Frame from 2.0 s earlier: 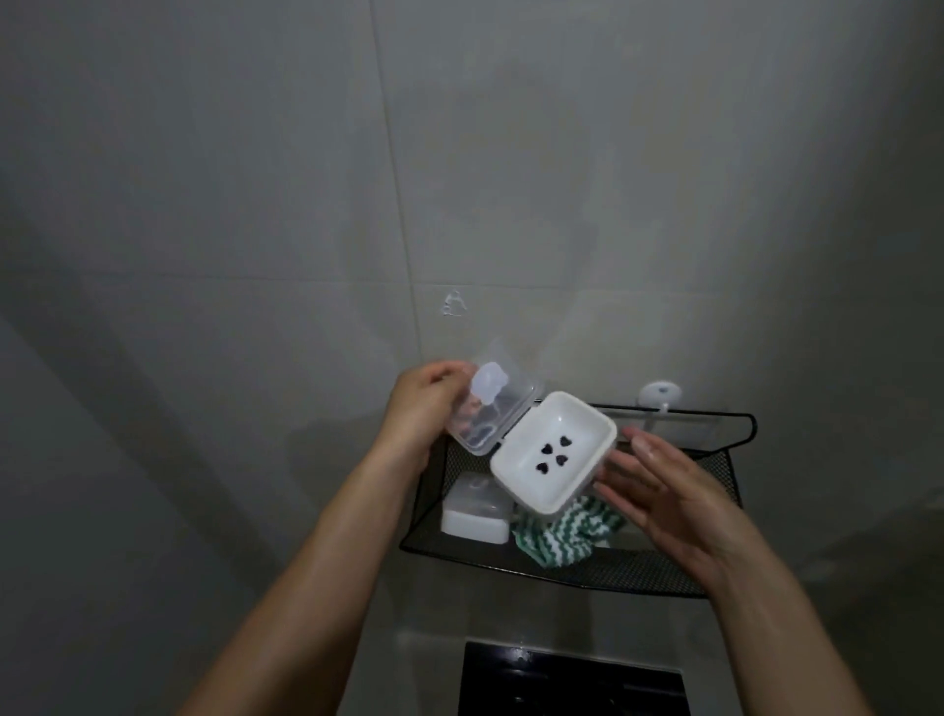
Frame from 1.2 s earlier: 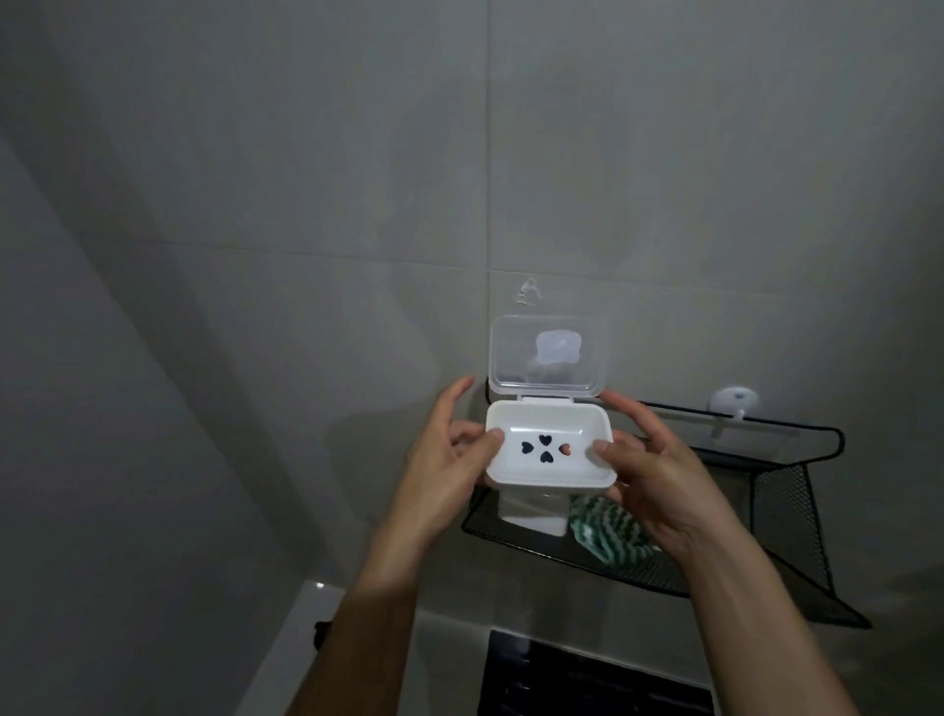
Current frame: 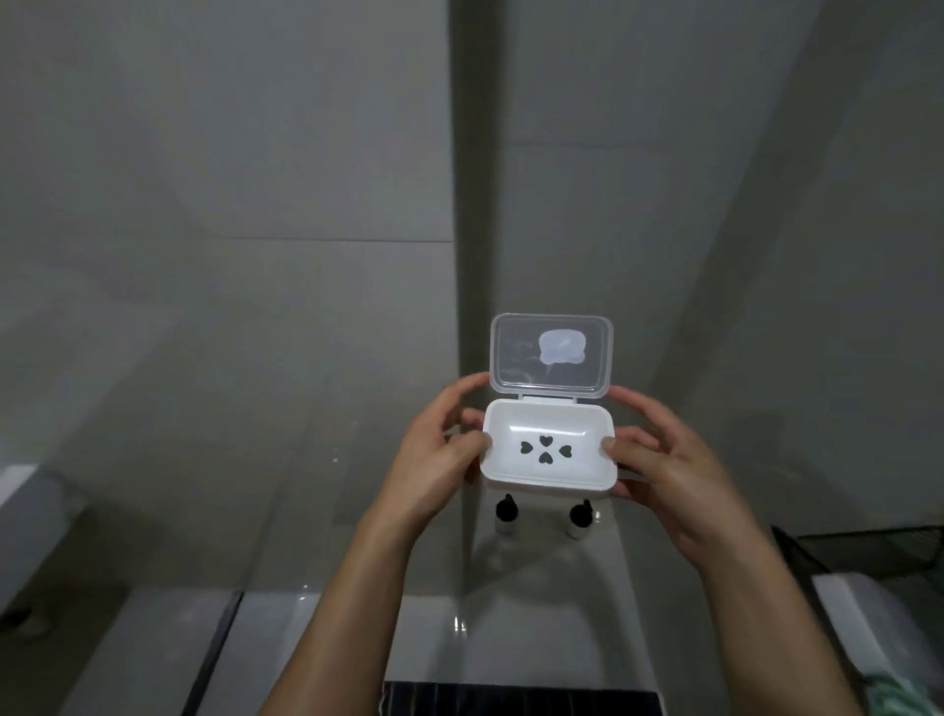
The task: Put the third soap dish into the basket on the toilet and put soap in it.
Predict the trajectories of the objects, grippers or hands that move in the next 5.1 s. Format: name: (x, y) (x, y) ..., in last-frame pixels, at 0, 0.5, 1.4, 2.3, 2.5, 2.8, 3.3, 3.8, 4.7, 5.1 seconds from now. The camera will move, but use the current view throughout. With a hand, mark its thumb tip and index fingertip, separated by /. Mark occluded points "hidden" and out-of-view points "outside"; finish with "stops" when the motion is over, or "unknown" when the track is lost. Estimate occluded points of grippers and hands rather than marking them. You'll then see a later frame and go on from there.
white soap dish with clear lid: (549, 427) (206, 468) outside outside hidden hidden hidden hidden outside outside
left hand: (481, 448)/(494, 384) (110, 522)/(116, 439) outside unknown
right hand: (601, 448)/(598, 392) (266, 476)/(254, 415) outside outside outside unknown

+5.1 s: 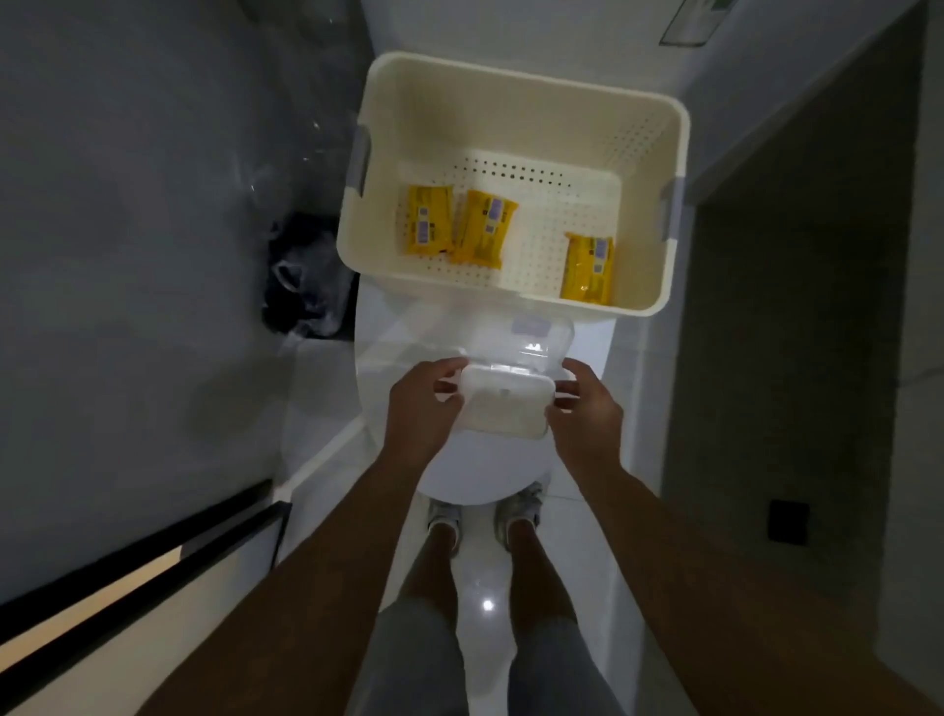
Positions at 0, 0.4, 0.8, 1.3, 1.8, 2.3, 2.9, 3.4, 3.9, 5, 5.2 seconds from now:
white soap dish with clear lid: (506, 391) (507, 372) (504, 381) stops
yellow wrapped soap bar: (484, 229) (484, 229) (484, 229) (484, 229) (492, 214) (519, 232) (525, 196) (519, 217) (514, 287) (506, 371) (507, 373)
left hand: (458, 400)/(464, 362) (456, 370)/(465, 340) (460, 372)/(460, 338) (464, 240)/(465, 209) (485, 252)/(488, 211) (493, 273)/(505, 222) (511, 174)/(498, 183) (493, 187)/(492, 218) (513, 252)/(497, 235) (484, 369)/(469, 359) (484, 365)/(473, 361)
right hand: (538, 391)/(558, 362) (542, 369)/(546, 352) (551, 377)/(563, 355) (593, 255)/(588, 229) (517, 220)/(508, 183) (535, 249)/(521, 224) (554, 193)/(557, 213) (542, 229)/(547, 214) (522, 294)/(517, 278) (527, 372)/(534, 371) (536, 375)/(535, 368)

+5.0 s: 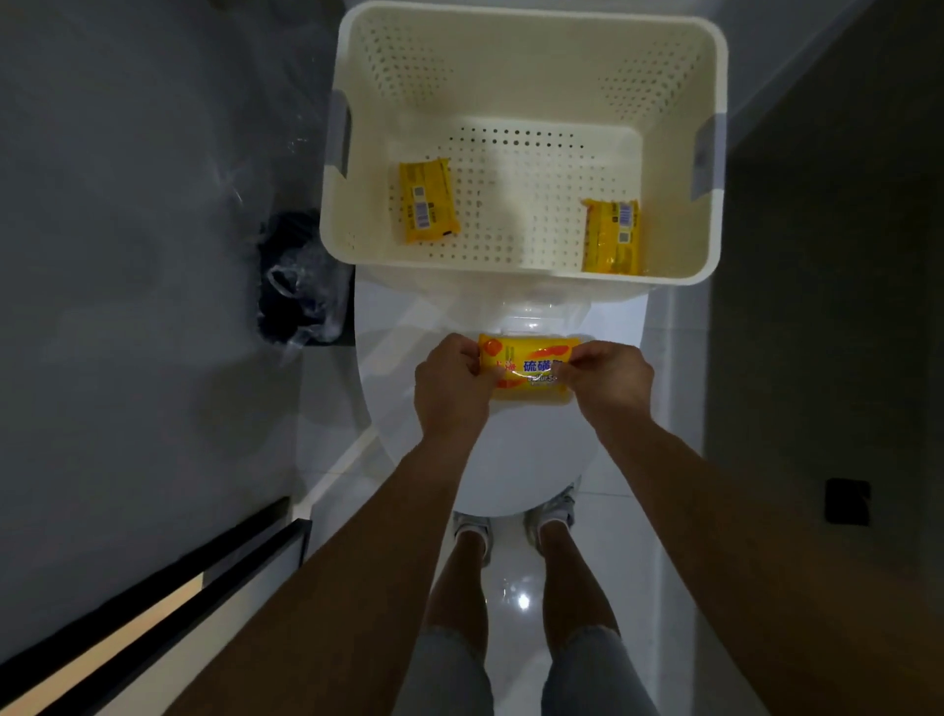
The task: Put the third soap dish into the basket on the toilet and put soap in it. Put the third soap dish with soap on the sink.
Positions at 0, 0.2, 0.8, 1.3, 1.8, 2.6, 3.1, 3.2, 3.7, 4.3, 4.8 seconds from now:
white soap dish with clear lid: (529, 384) (529, 384) (529, 366) (529, 371) (543, 370) hidden hidden hidden hidden hidden hidden
left hand: (503, 364)/(484, 354) (502, 359)/(489, 356) (496, 355)/(472, 322) (475, 370)/(486, 344) (511, 378)/(495, 352) unknown
right hand: (552, 363)/(561, 361) (562, 366)/(561, 358) (568, 355)/(587, 341) (599, 379)/(581, 362) (582, 394)/(587, 375) unknown

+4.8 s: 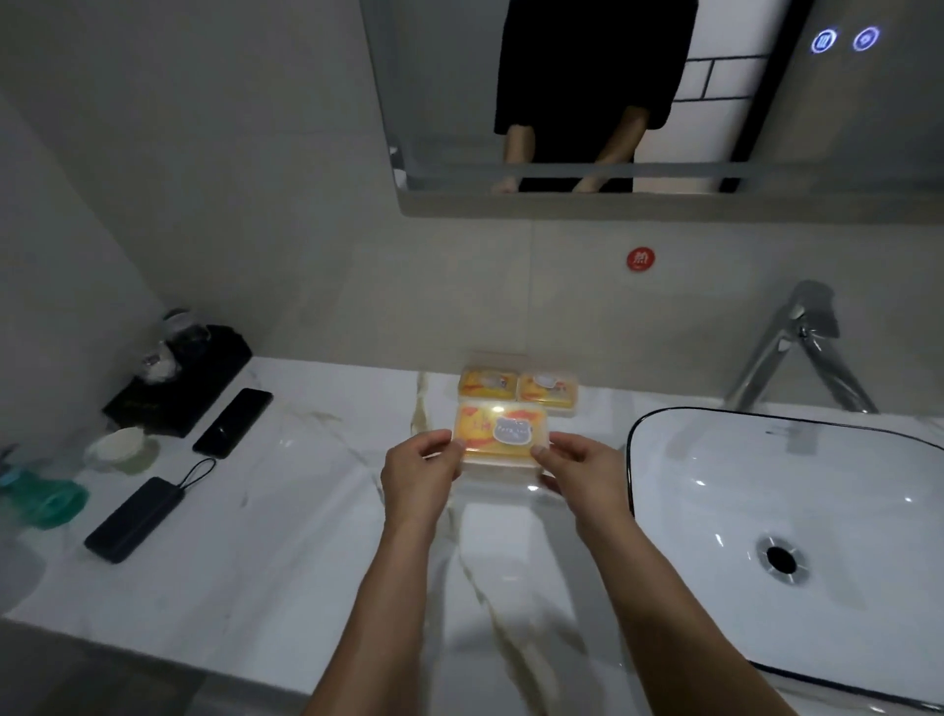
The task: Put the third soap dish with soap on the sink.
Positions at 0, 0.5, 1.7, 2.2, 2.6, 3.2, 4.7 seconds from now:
white soap dish with clear lid: (500, 435) (458, 336) (467, 331) (457, 326) (426, 318) (426, 318) hidden
yellow wrapped soap bar: (499, 431) (468, 349) (469, 334) (458, 326) (427, 315) (427, 315) hidden
left hand: (461, 441)/(458, 434) (459, 379)/(453, 372) (459, 373)/(463, 360) (469, 365)/(462, 355) (471, 331)/(463, 307) (522, 293)/(508, 248) unknown
right hand: (532, 449)/(548, 437) (507, 393)/(520, 390) (508, 380)/(517, 377) (508, 361)/(522, 354) (512, 342)/(538, 330) (582, 312)/(630, 284) unknown

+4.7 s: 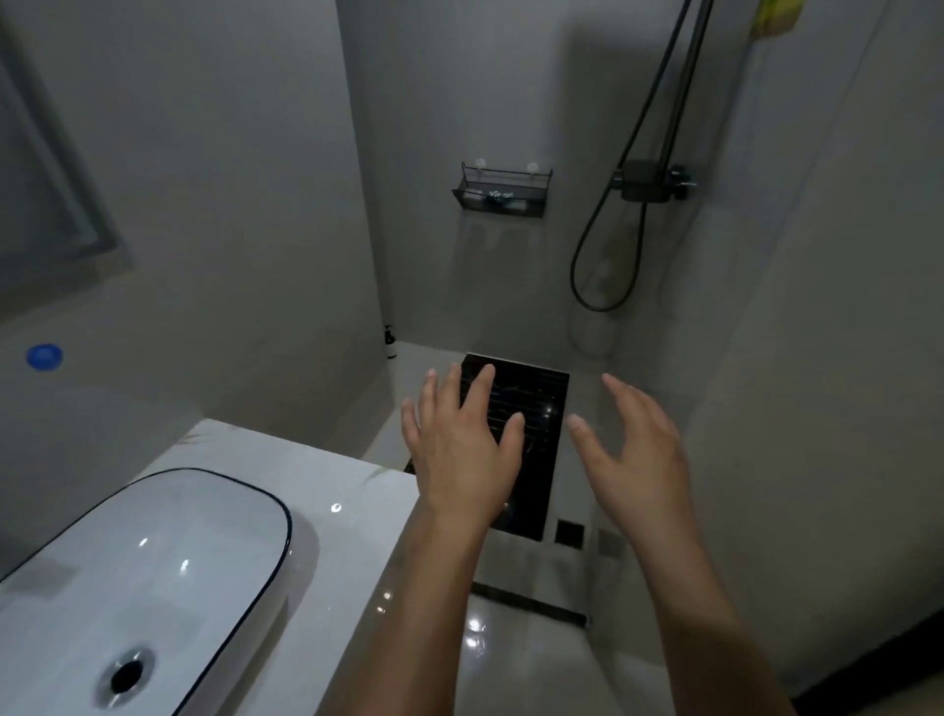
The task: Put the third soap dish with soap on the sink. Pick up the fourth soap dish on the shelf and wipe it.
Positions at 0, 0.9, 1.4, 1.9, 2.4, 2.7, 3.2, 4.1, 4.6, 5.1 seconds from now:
green and white striped cloth: (500, 195) (500, 195) (500, 195) (500, 195) (500, 195) (500, 195) (507, 191) (506, 193) (510, 178) (517, 164)
white soap dish with clear lid: (518, 204) (518, 204) (518, 204) (518, 204) (518, 204) (518, 204) (518, 204) (519, 202) (516, 191) (515, 178)
left hand: (517, 409)/(487, 359) (490, 268)/(477, 247) (495, 212)/(482, 196) (490, 195)/(481, 180) (487, 179)/(483, 167) (491, 181)/(488, 170) (503, 195)/(504, 186) (501, 190)/(503, 192) (504, 176)/(511, 173) (513, 164)/(518, 162)
right hand: (574, 417)/(606, 374) (514, 267)/(534, 250) (509, 213)/(521, 203) (503, 196)/(515, 188) (501, 176)/(514, 171) (510, 175)/(520, 171) (525, 189)/(530, 190) (522, 204)/(529, 203) (520, 193)/(524, 191) (513, 179)/(517, 178)

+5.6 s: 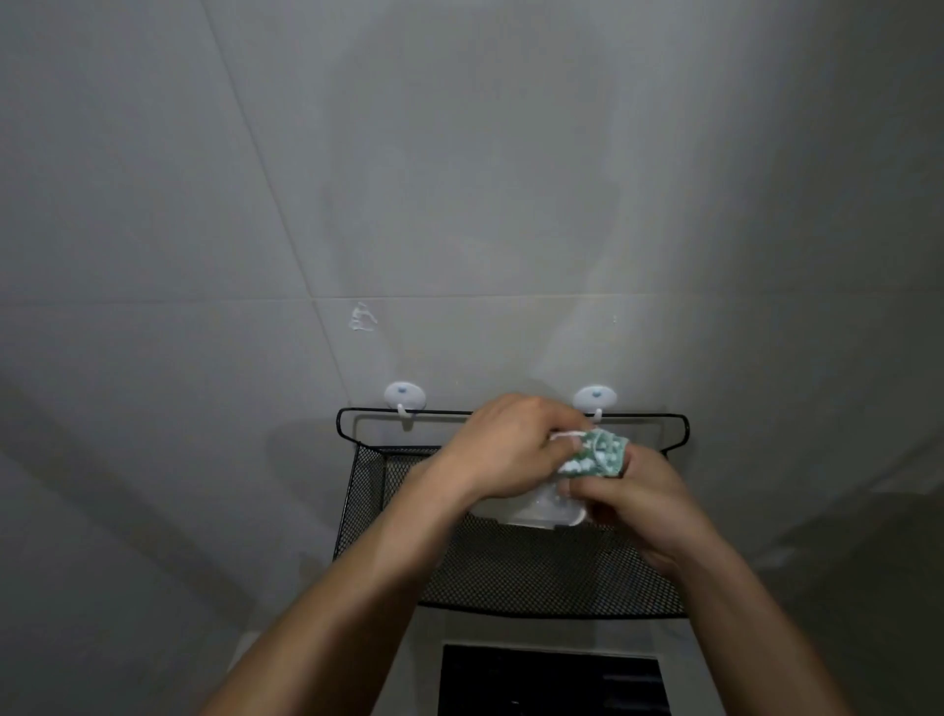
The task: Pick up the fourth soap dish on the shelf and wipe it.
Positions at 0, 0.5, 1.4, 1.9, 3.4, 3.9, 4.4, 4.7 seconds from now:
green and white striped cloth: (593, 453) (502, 428) (479, 436) (501, 447) (508, 466) (510, 418) (462, 440) (459, 423)
white soap dish with clear lid: (537, 502) (550, 467) (532, 464) (541, 434) (534, 413) (571, 433) (523, 449) (509, 460)
left hand: (575, 432)/(591, 427) (510, 417)/(520, 414) (491, 441)/(477, 412) (509, 432)/(493, 441) (522, 448)/(491, 448) (513, 466)/(502, 414) (488, 442)/(479, 407) (470, 440)/(474, 406)
right hand: (560, 493)/(557, 463) (596, 477)/(573, 458) (567, 460)/(556, 461) (557, 447)/(558, 438) (553, 434)/(562, 426) (562, 428)/(577, 374) (555, 460)/(554, 410) (540, 473)/(538, 426)

